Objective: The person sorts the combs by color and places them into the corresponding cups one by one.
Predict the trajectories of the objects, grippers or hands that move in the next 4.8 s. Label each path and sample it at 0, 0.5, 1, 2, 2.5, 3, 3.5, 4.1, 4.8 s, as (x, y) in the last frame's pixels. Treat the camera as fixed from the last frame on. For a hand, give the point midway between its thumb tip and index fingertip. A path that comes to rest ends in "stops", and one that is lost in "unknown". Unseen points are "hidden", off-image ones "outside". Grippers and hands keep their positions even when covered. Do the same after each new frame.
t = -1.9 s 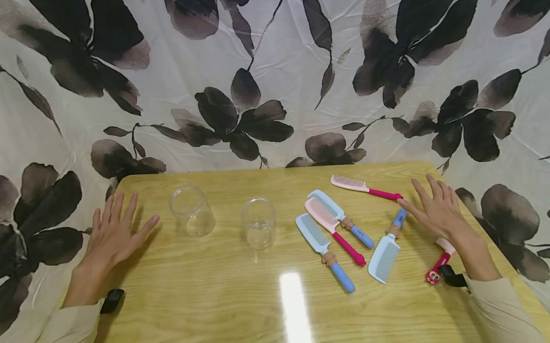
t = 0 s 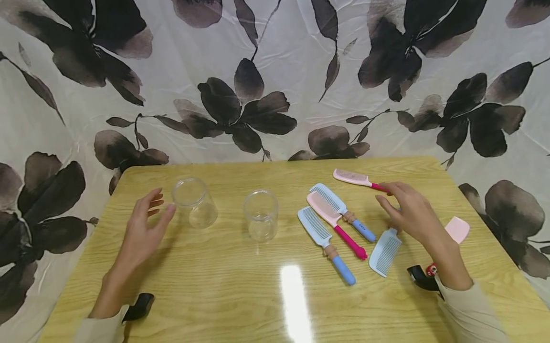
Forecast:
light blue comb with bear handle: (326, 244) (326, 244) (326, 244) (323, 243) (322, 244) (323, 237) (314, 231) (290, 222) (257, 204)
left hand: (162, 197) (182, 197) (187, 193) stops
right hand: (368, 193) (345, 203) (323, 219) (311, 234) (309, 229) (316, 220) (311, 216) (290, 206) (259, 189)

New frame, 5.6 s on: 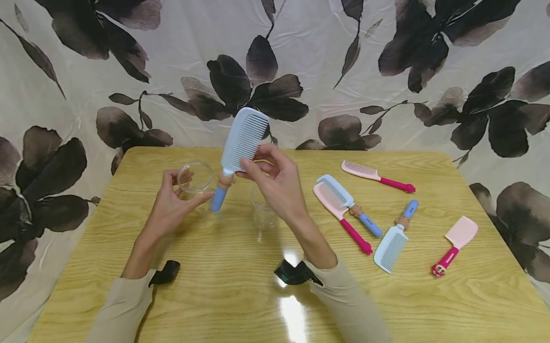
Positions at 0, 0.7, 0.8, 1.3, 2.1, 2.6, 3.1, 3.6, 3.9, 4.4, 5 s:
light blue comb with bear handle: (229, 168) (211, 148) (207, 150) (197, 159) (200, 175) stops
right hand: (238, 159) (219, 147) (214, 148) (200, 155) (195, 165) (201, 164) (200, 165) (216, 164) (232, 161) (266, 163) (298, 170)

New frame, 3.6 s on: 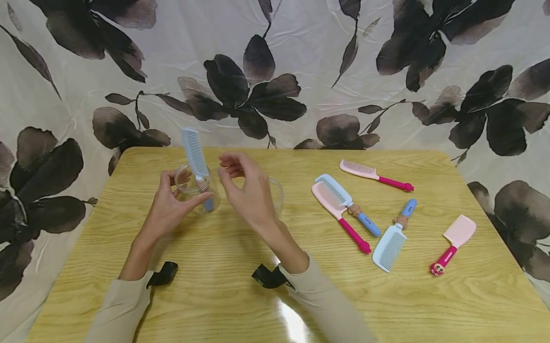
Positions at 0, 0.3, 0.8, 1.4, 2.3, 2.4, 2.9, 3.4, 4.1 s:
light blue comb with bear handle: (349, 203) (349, 203) (349, 203) (349, 203) (349, 203) (349, 203) (345, 200) (345, 200) (355, 191)
right hand: (214, 164) (230, 161) (263, 164) (296, 170) (329, 179) (331, 180) (337, 187) (335, 190) (347, 177)

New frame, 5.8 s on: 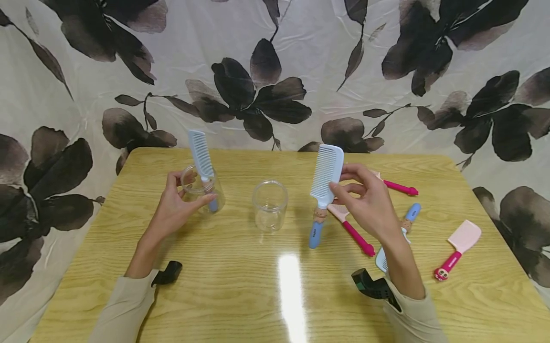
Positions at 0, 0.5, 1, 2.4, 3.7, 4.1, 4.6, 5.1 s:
light blue comb with bear handle: (323, 201) (292, 205) (266, 190) (221, 147) (193, 173) (193, 176) (194, 180) (195, 181)
right hand: (324, 179) (294, 182) (274, 169) (233, 136) (190, 158) (190, 163) (195, 165) (214, 168)

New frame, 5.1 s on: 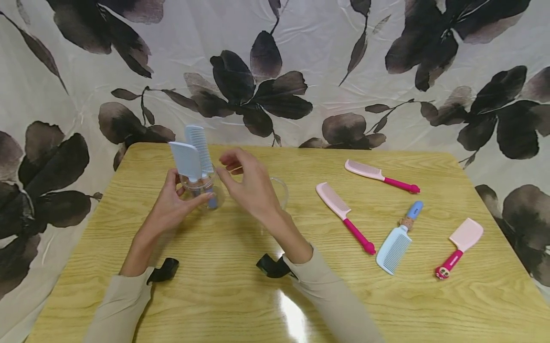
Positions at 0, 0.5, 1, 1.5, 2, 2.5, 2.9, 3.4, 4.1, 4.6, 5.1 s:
right hand: (212, 165) (241, 168) (272, 171) (309, 175) (329, 185) (351, 195) (365, 207) (374, 223) (389, 236) (396, 246) (385, 239)

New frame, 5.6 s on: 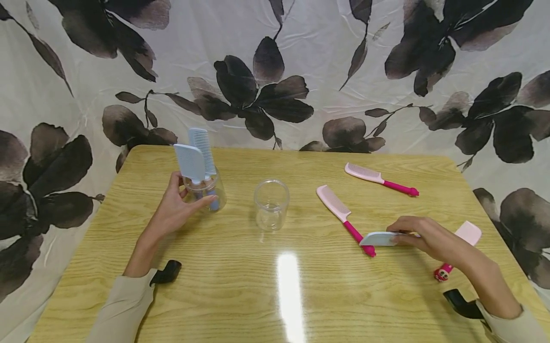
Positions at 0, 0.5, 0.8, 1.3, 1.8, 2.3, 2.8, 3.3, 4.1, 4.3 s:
light blue comb with bear handle: (394, 238) (384, 231) (383, 229) (360, 224) (333, 216) (300, 217) (271, 212) (253, 193) (223, 171) (211, 164)
right hand: (379, 237) (368, 227) (360, 225) (341, 219) (319, 212) (291, 208) (265, 197) (252, 179) (229, 161) (218, 154)

